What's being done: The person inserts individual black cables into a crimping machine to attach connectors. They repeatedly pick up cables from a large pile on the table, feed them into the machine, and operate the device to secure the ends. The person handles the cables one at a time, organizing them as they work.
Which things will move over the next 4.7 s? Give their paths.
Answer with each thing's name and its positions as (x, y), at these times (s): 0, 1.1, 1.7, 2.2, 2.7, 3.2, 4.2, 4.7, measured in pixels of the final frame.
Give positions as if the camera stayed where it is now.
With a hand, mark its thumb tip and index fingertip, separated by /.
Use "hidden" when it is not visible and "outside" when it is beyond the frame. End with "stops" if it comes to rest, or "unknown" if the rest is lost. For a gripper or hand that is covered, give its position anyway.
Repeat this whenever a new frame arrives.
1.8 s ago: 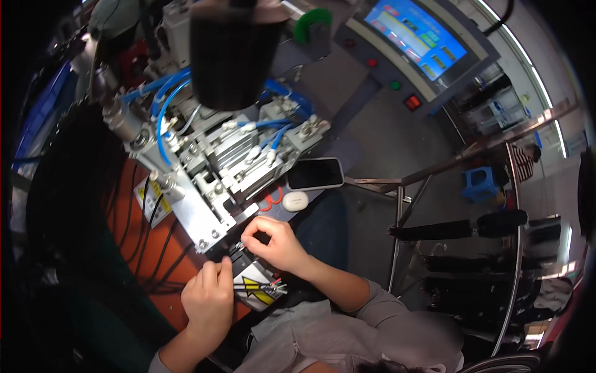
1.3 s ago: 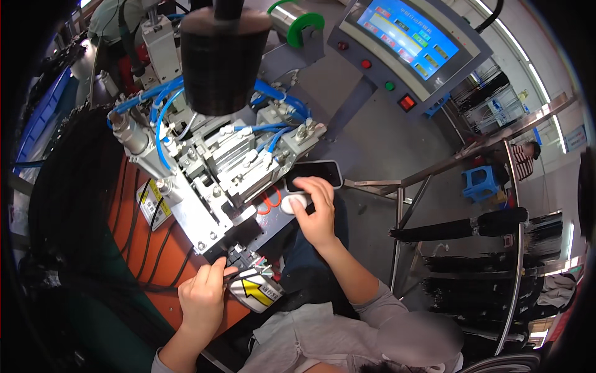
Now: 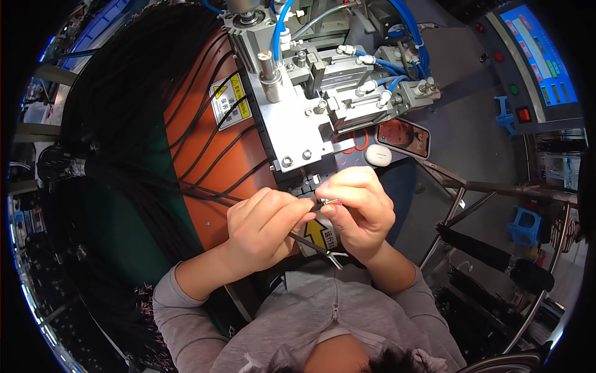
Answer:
black cable with stripped end: (312, 205) (311, 185) (306, 180) (245, 180) stops
black cable with stripped end: (309, 244) (328, 230) (325, 205) (322, 198) (315, 198) (309, 197) (316, 184) (311, 184)
left hand: (310, 212)/(306, 201) (298, 206)/(314, 183) (296, 196)/(302, 182) (296, 202)/(304, 184) (310, 206)/(306, 198) (303, 206)/(300, 202) (301, 203)/(315, 183) (302, 201)/(309, 183)
right hand: (320, 201)/(323, 188) (328, 179)/(332, 179) (324, 174)/(326, 177) (333, 213)/(336, 200) (317, 197)/(328, 183) (319, 188)/(329, 188) (328, 176)/(331, 176) (326, 175)/(326, 180)

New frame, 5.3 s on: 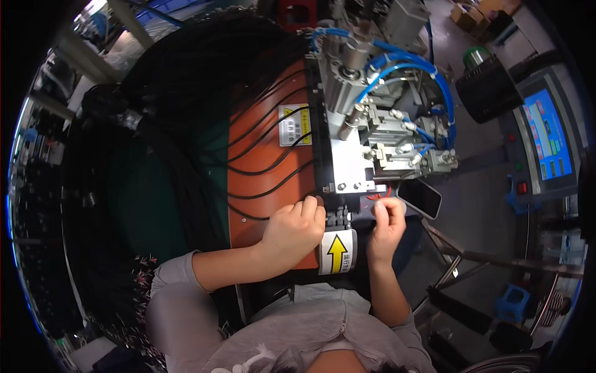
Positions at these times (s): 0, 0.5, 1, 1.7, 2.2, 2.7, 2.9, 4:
black cable with stripped end: (256, 218) (296, 189) stops
bunch of black cables: hidden (204, 194) (206, 177) (201, 194) (206, 196) (205, 191) (207, 197) (251, 186)
left hand: (311, 218)/(318, 206) (164, 132)/(165, 136) (184, 118)/(191, 117) (183, 152)/(182, 154) (186, 167)/(192, 170) (204, 197)/(202, 196) (190, 187)/(194, 193) (319, 232)/(330, 223)
right hand: (376, 203)/(375, 206) (255, 243)/(250, 219) (194, 162)/(197, 163) (191, 163)/(195, 159) (192, 177)/(202, 159) (201, 156)/(207, 149) (193, 181)/(194, 165) (361, 242)/(365, 226)

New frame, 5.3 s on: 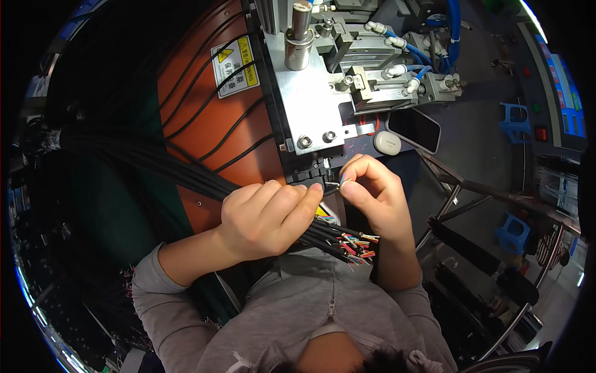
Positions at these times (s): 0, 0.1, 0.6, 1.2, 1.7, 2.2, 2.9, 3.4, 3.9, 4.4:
bunch of black cables: (191, 176) (193, 177) (200, 184) (198, 173) (200, 171) (199, 170) (199, 172) (202, 175) (206, 182) (202, 172)
black cable with stripped end: (328, 188) (332, 188) (321, 168) (315, 163) (251, 155) stops
black cable with stripped end: hidden hidden hidden hidden (304, 185) (324, 194) (320, 178) (331, 178) (323, 167) (318, 163)
left hand: (303, 198)/(316, 186) (304, 197)/(324, 185) (302, 184)/(325, 169) (300, 181)/(308, 169) (292, 189)/(299, 176) (306, 205)/(318, 191) (312, 195)/(309, 186) (305, 195)/(327, 178) (304, 182)/(325, 167) (303, 183)/(316, 165)
right hand: (339, 186)/(344, 185) (345, 184)/(348, 182) (338, 165)/(343, 168) (328, 158)/(334, 158) (317, 205)/(315, 188) (333, 196)/(339, 189) (325, 181)/(336, 173) (344, 177)/(345, 175) (336, 162)/(340, 163) (331, 158)/(335, 154)

